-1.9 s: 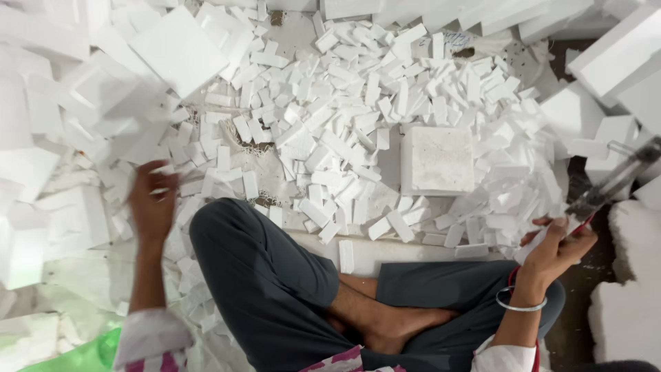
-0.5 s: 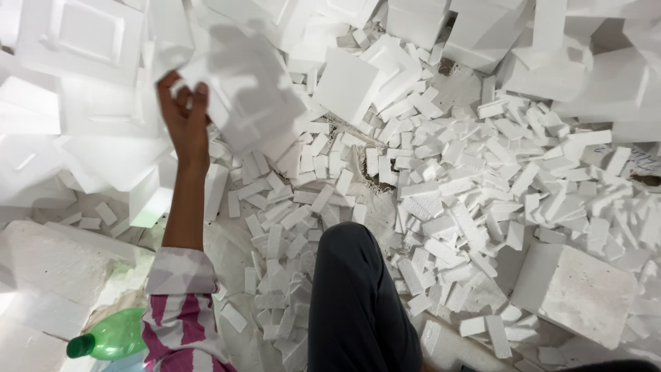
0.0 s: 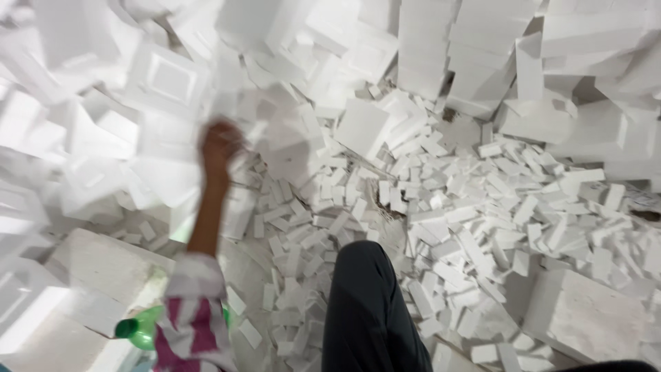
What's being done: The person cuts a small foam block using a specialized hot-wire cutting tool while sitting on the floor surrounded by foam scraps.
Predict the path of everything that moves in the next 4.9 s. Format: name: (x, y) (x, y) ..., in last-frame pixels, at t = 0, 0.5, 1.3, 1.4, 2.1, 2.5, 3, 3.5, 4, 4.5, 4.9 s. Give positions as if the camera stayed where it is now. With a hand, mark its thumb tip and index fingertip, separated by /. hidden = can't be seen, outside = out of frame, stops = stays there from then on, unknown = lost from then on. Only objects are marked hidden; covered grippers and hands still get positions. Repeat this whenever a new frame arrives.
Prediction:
foam slab with square recess: (253, 21) (248, 8) (248, 8) (248, 8) hidden hidden hidden hidden hidden hidden hidden
left hand: (217, 127)/(231, 121) (381, 265)/(383, 257) (391, 233)/(383, 235) (393, 233)/(386, 235) (392, 236)/(389, 237) (394, 258)/(397, 256) (369, 289)/(379, 271) (367, 284)/(380, 266) (368, 280)/(383, 263) (364, 278)/(380, 263) (348, 278)/(365, 265)

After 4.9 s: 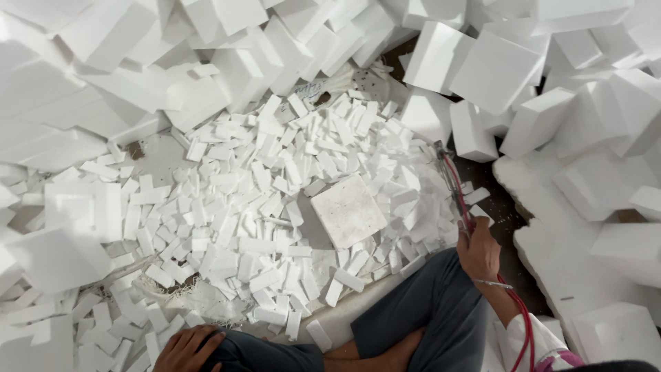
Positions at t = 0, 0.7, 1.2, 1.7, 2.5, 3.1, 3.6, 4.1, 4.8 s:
hot-wire cutter with red cable: (454, 186) (455, 187) (453, 185) (429, 181) (341, 221) (292, 221) (305, 210) stops
thick white foam block: (617, 336) (617, 336) (617, 336) (617, 336) (617, 336) (617, 336) (633, 348) (623, 323) (599, 276)
left hand: (221, 361)/(223, 332) (242, 355)/(240, 337) outside/(241, 369) (276, 336)/(267, 339) (372, 271)/(378, 267) (338, 258)/(341, 253) (338, 248)/(343, 246) stops
right hand: (461, 228)/(474, 222) (464, 231)/(477, 222) (459, 229)/(471, 222) (436, 223)/(455, 218) (375, 264)/(387, 254) (391, 352)/(387, 337) (600, 371)/outside (592, 367)/outside (590, 370)/outside

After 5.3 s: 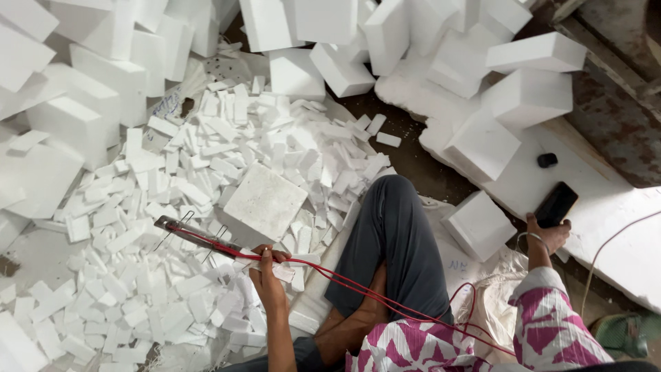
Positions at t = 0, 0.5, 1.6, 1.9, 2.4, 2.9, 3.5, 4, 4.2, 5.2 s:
hot-wire cutter with red cable: (212, 243) (208, 240) (205, 237) (203, 231) (178, 231) (164, 244) (171, 210) (220, 185) (248, 154) (271, 147)
black smartphone: (555, 206) (552, 170) (551, 191) (548, 206) stops
left hand: (268, 251)/(273, 247) (268, 249)/(272, 244) (264, 247)/(269, 242) (264, 240)/(274, 237) (241, 258)/(255, 234) (221, 265)/(233, 252) (217, 259)/(234, 249) (283, 266)/(282, 254) (306, 278)/(293, 273) (232, 284)/(237, 287)
right hand: (526, 209)/(578, 214) (521, 188)/(575, 174) (526, 200)/(593, 193) (472, 188)/(485, 179) (312, 366)/outside (231, 246)/(228, 218) (227, 242)/(239, 241) (262, 211)/(269, 214) (277, 191)/(292, 189) (295, 180)/(303, 180)

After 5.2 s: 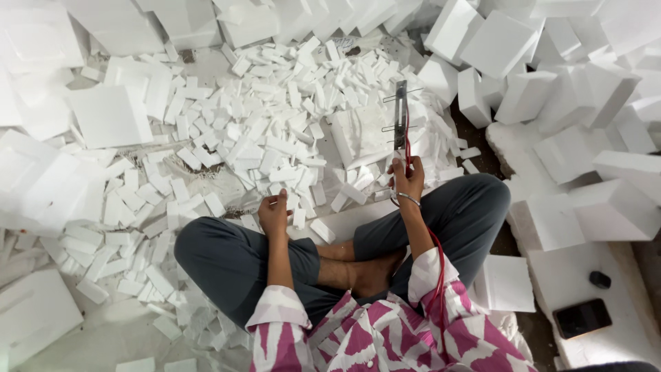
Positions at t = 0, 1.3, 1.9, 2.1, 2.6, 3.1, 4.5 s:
hot-wire cutter with red cable: (401, 126) (437, 94) (435, 109) (424, 103) (430, 107) (418, 96) (454, 67)
left hand: (285, 193)/(282, 200) (271, 212)/(269, 234) (293, 227)/(286, 211) (305, 217)/(298, 208) (306, 228)/(306, 222) (314, 238)/(307, 228) (360, 69)/(359, 73)
right hand: (395, 159)/(398, 165) (414, 130)/(428, 137) (404, 130)/(415, 130) (410, 138)/(419, 137) (416, 138)/(423, 144) (413, 131)/(417, 135) (429, 94)/(427, 107)

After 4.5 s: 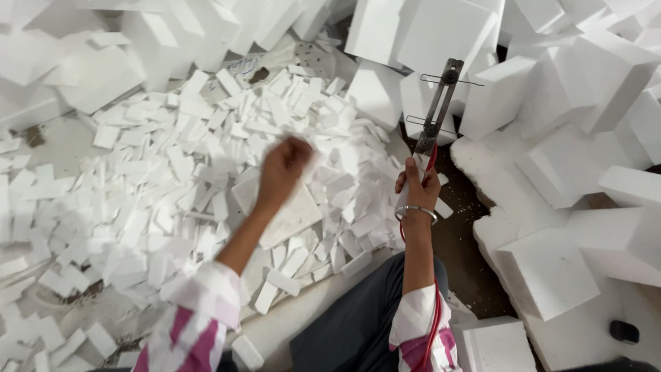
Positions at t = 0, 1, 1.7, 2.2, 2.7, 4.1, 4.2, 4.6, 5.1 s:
hot-wire cutter with red cable: (437, 114) (438, 126) (299, 218) (291, 223) (286, 223) (266, 231) (263, 231) (257, 234) (344, 183)
square white foam block: (377, 29) (250, 202) (259, 227) (248, 229) (246, 231) (248, 229) (248, 229) (251, 228) (265, 234)
left hand: (307, 151)/(308, 154) (230, 235)/(235, 231) (254, 252)/(230, 233) (251, 255)/(238, 241) (251, 256)/(237, 243) (255, 252)/(243, 241) (255, 251)/(244, 240) (258, 249)/(244, 237) (251, 250)/(246, 234)
right hand: (410, 159)/(411, 172) (403, 174)/(405, 178) (307, 273)/(320, 275) (303, 274)/(315, 272) (301, 274)/(312, 271) (285, 279)/(295, 273) (284, 280)/(293, 274) (278, 281)/(290, 278) (332, 251)/(336, 243)

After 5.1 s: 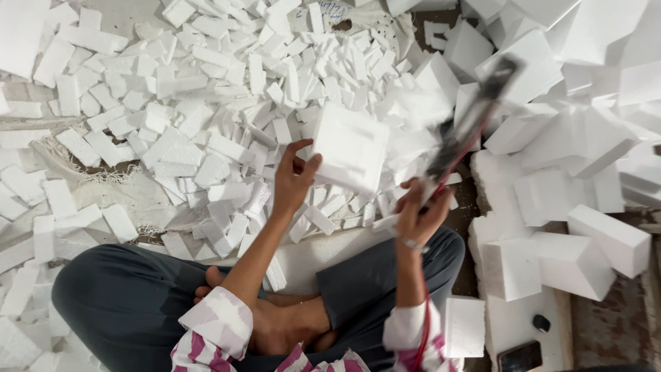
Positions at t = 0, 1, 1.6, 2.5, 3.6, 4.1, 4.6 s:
hot-wire cutter with red cable: (465, 129) (445, 125) (379, 145) (355, 149) (350, 147) (456, 124) (446, 123)
square white foam block: (349, 148) (342, 140) (339, 145) (340, 142) (342, 139) (294, 163) hidden
left hand: (319, 158)/(312, 142) (309, 153)/(296, 143) (318, 163)/(299, 134) (320, 160)/(302, 133) (323, 157)/(303, 130) (268, 182)/(265, 148) (272, 215)/(267, 201)
right hand: (417, 185)/(424, 179) (424, 176)/(428, 176) (382, 196)/(390, 194) (357, 200)/(368, 197) (352, 202)/(359, 196) (418, 160)/(426, 164) (420, 166)/(424, 171)

